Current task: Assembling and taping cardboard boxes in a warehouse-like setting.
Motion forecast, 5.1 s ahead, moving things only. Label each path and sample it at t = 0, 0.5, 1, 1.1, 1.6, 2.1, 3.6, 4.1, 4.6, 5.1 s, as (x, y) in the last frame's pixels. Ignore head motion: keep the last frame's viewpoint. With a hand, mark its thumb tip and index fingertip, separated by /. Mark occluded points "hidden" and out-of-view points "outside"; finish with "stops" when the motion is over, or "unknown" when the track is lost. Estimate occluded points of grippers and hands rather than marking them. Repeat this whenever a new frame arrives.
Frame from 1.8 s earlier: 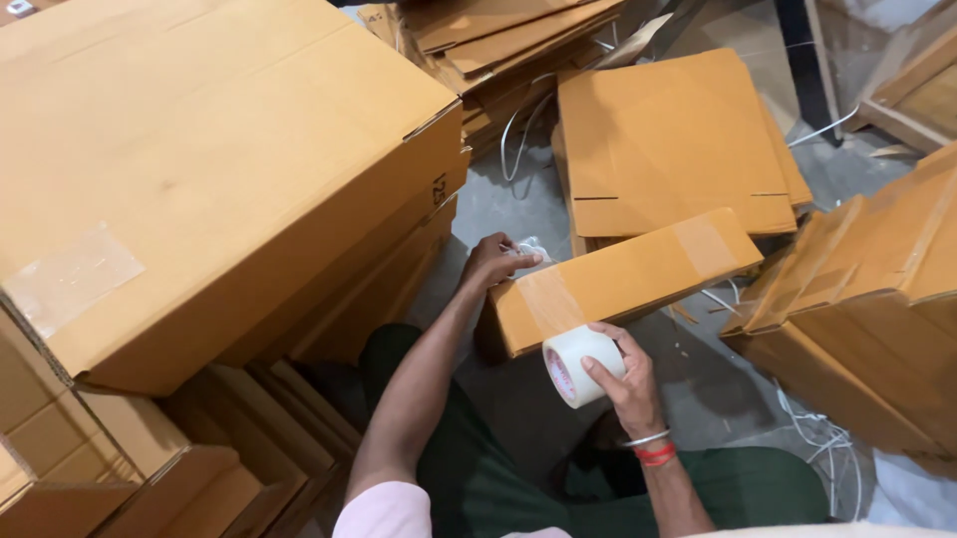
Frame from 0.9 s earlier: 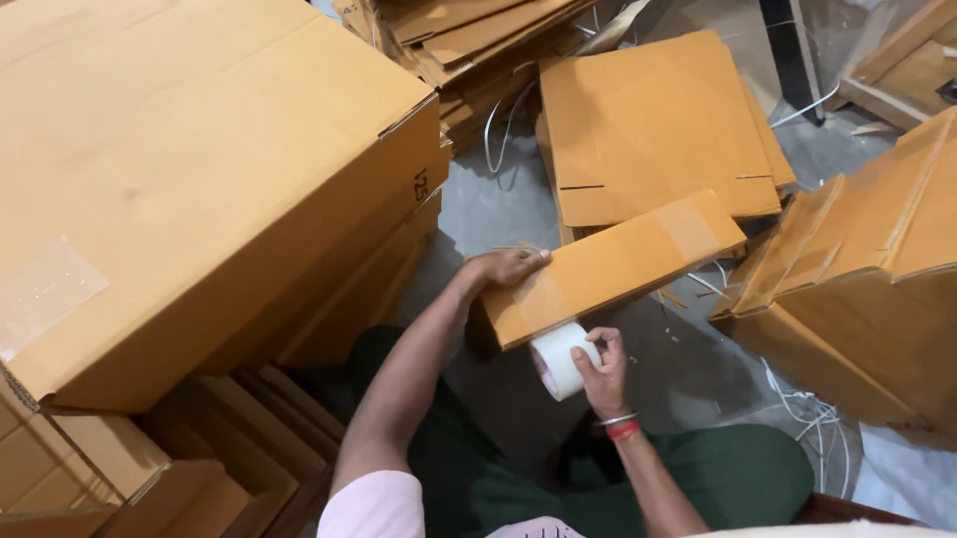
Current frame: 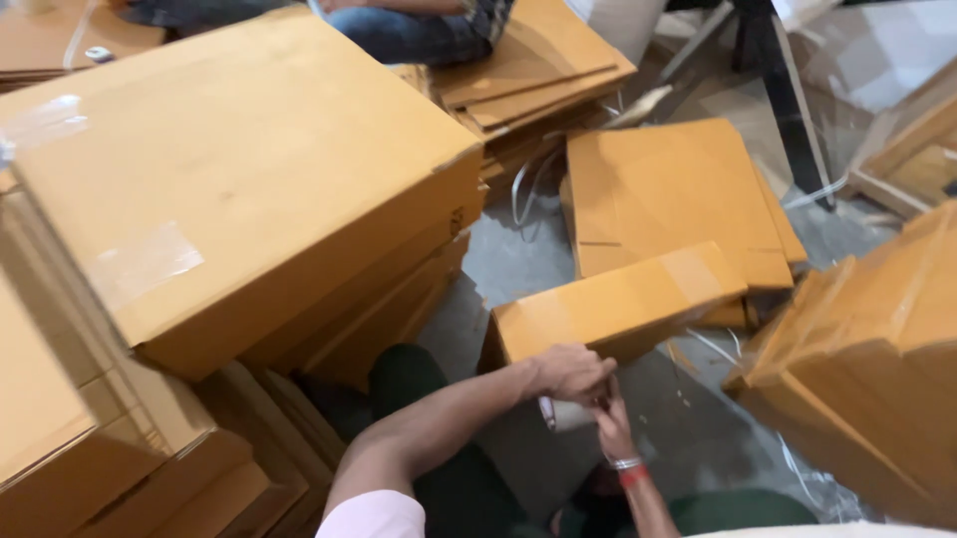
roll of clear tape: (567, 411) (589, 424) (604, 438) (603, 431) (564, 401) (576, 420) (581, 429) (612, 444) (596, 441) (552, 495)
narrow brown cardboard box: (616, 311) (616, 311) (616, 311) (616, 311) (634, 320) (640, 331) (651, 329) (651, 329) (651, 329) (669, 259)
left hand: (604, 394)/(605, 385) (595, 384)/(589, 381) (595, 387)/(606, 375) (592, 351)/(603, 336) (579, 313)/(555, 324) (569, 324)/(565, 327) (550, 318)/(543, 319) (471, 325)/(510, 343) (590, 389)/(569, 290) (570, 360)/(562, 272)
right hand: (589, 399)/(601, 370) (583, 422)/(584, 418) (611, 427)/(610, 417) (615, 426)/(618, 408) (576, 403)/(588, 392) (583, 418)/(593, 398) (604, 424)/(608, 412) (637, 433)/(635, 422) (621, 429)/(619, 419) (539, 472)/(540, 461)

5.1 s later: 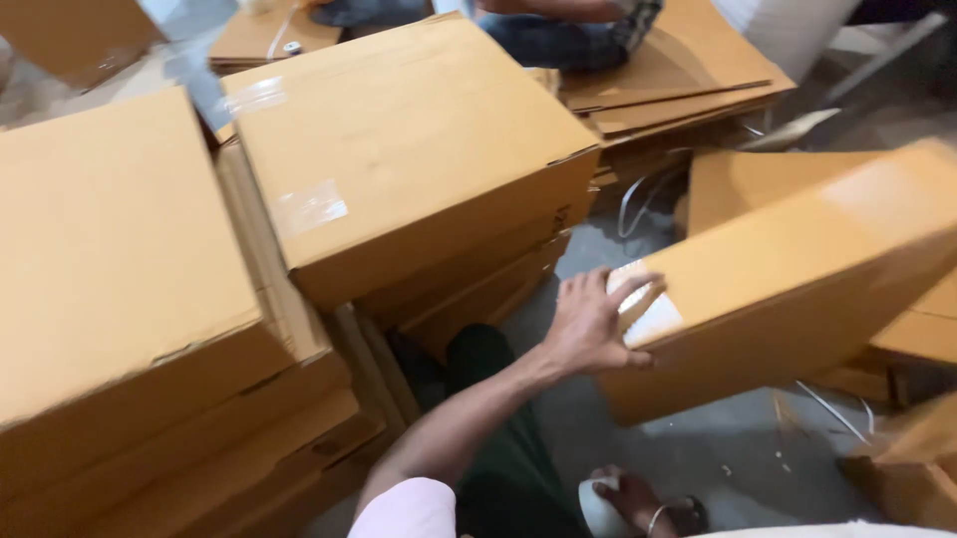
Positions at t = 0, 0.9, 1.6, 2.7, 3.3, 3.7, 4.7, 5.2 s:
roll of clear tape: (604, 505) (594, 455) (618, 442) (661, 433) (678, 399) (631, 376) (565, 385) (566, 368)
narrow brown cardboard box: (785, 284) (105, 246) stops
brown cardboard box with flaps: (763, 187) (763, 187) (763, 187) (763, 187) (763, 187) (763, 187) (794, 215) (877, 251)
right hand: (595, 479)/(597, 469) (586, 439)/(594, 423) (619, 442)/(624, 418) (694, 426)/(692, 407) (666, 419)/(733, 407) (657, 399)/(646, 376) (687, 330)/(685, 302) (840, 367)/(810, 334)

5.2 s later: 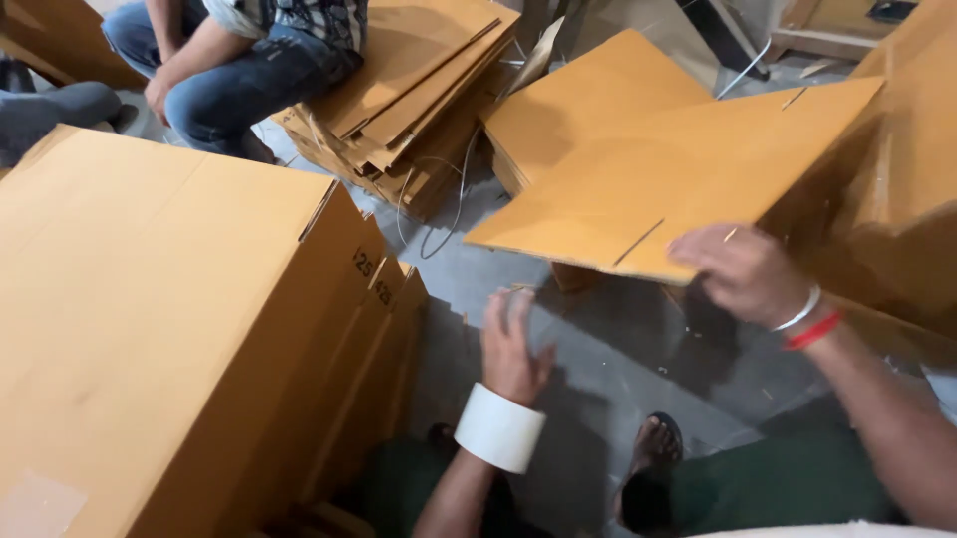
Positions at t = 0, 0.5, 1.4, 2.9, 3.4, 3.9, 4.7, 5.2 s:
roll of clear tape: (499, 427) (403, 495) (405, 437) (500, 464) (493, 470) (444, 478) (385, 506) (361, 405)
brown cardboard box with flaps: (688, 187) (722, 292) (615, 349) (634, 348) (635, 345) (625, 368) (595, 340) (591, 354)
left hand: (550, 346)/(527, 292) (493, 343)/(455, 314) (454, 305)/(456, 274) (580, 351)/(583, 295) (583, 366)/(593, 322) (526, 365)/(527, 356) (431, 363)/(436, 356) (459, 377)/(455, 356)
right hand: (712, 265)/(674, 255) outside (534, 324)/(537, 291) (650, 286)/(640, 284) (695, 271)/(695, 254) (702, 306)/(695, 291) (717, 260)/(715, 241) (691, 279)/(691, 259)

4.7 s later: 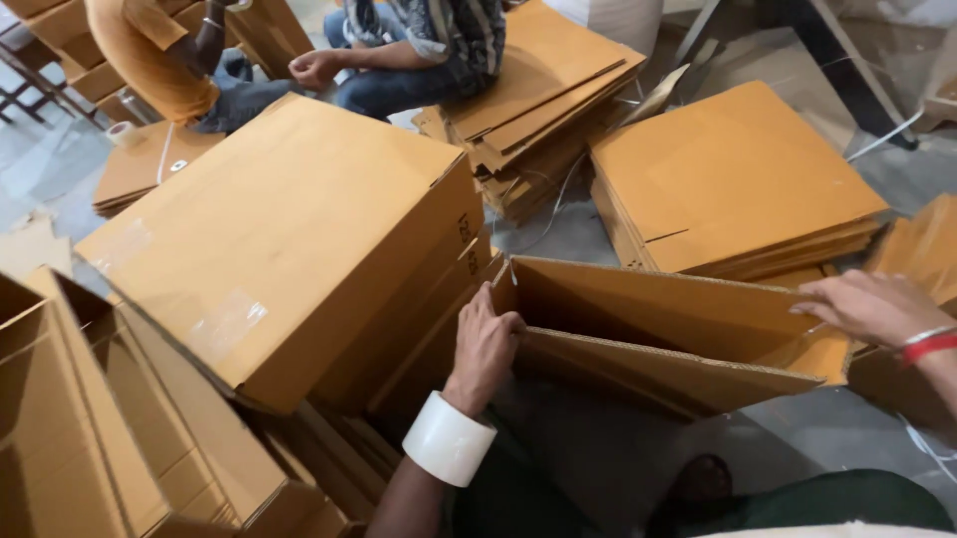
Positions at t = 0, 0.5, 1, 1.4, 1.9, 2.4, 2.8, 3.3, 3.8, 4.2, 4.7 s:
roll of clear tape: (449, 439) (446, 354) (448, 349) (444, 351) (464, 387) (475, 343) (479, 358) (485, 384) (491, 378) (492, 383) (525, 372)
brown cardboard box with flaps: (665, 341) (653, 352) (646, 345) (635, 341) (643, 339) (628, 342) (627, 332) (625, 338) (629, 327) (626, 336) (637, 326)
left hand: (513, 332)/(518, 327) (532, 353)/(531, 338) (544, 370)/(548, 343) (538, 371)/(547, 338) (595, 364)/(567, 347) (588, 341)/(576, 322) (584, 337)/(593, 312) (583, 371)/(580, 310) (584, 360)/(583, 299) (586, 355)/(585, 295) (631, 367)/(626, 280)
right hand: (801, 309)/(801, 295) (770, 320)/(773, 305) (844, 344)/(796, 319) (737, 339)/(757, 314) (729, 341)/(739, 313) (809, 344)/(812, 348) (677, 396)/(709, 332) (675, 388)/(700, 324) (664, 284)/(679, 231) (677, 290)/(678, 292) (648, 368)/(660, 320)

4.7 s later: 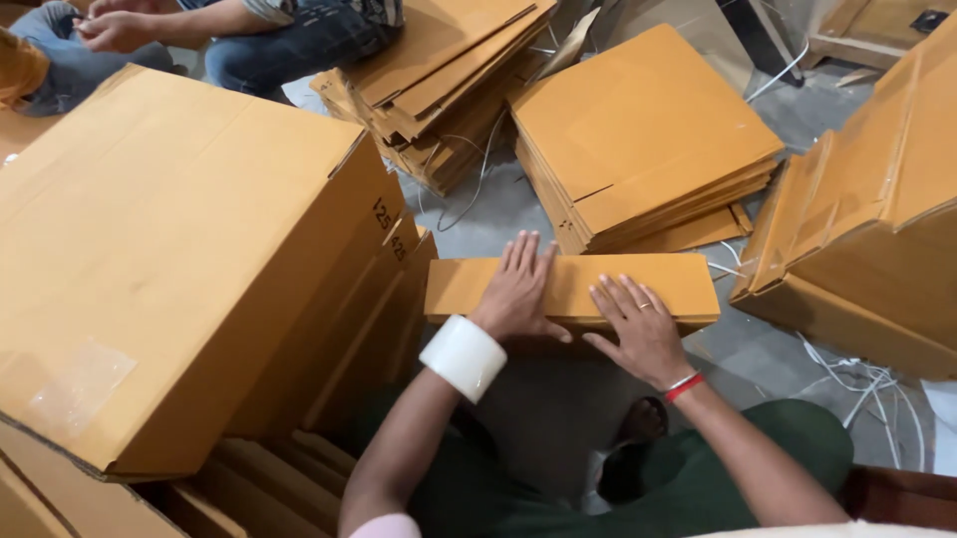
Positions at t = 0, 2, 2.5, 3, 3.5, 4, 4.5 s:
roll of clear tape: (464, 357) (496, 361) (493, 353) (479, 358) (476, 357) (490, 294) (585, 244)
brown cardboard box with flaps: (573, 294) (511, 295) (531, 295) (552, 297) (555, 294) stops
left hand: (570, 336)/(557, 247) (560, 338)/(551, 272) (564, 327)/(556, 255) (564, 339)/(547, 256) (563, 334)/(544, 253) (593, 291)/(569, 241) (660, 205)/(661, 200)
right hand: (587, 335)/(594, 285) (401, 261)/(395, 259) (597, 305)/(580, 223) (679, 323)/(669, 247) (667, 261)/(691, 232) (648, 242)/(650, 222) (579, 282)/(610, 247)

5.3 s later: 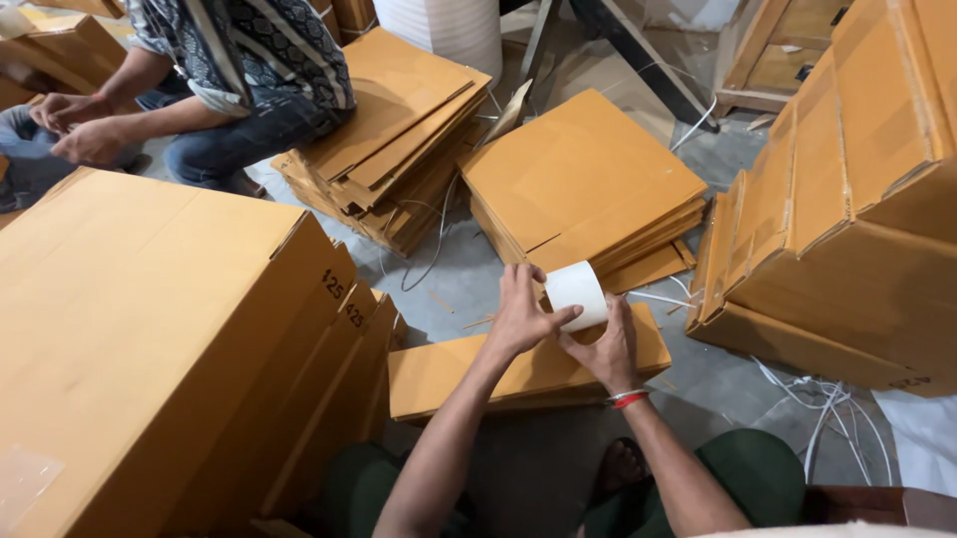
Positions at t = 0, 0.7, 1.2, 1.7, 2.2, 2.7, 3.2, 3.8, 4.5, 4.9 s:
roll of clear tape: (574, 296) (586, 304) (600, 314) (642, 417) (639, 423) (627, 422) (622, 414) (600, 400) (587, 418) (609, 403)
brown cardboard box with flaps: (526, 366) (526, 366) (526, 366) (526, 366) (526, 366) (526, 366) (533, 353) (501, 335) stops
left hand: (574, 307)/(537, 276) (572, 282)/(561, 279) (580, 287)/(581, 290) (581, 281)/(569, 286) (592, 312)/(571, 297) (589, 312)/(579, 307) (631, 309)/(617, 317) (633, 373)/(627, 354) (618, 354)/(611, 352) (613, 350)/(623, 343)
right hand: (556, 330)/(598, 292) (560, 330)/(603, 289) (613, 316)/(603, 310) (644, 420)/(637, 408) (646, 421)/(637, 415) (624, 403)/(620, 401) (622, 404)/(616, 403) (604, 371)/(607, 363) (592, 399)/(590, 393) (619, 395)/(621, 378)

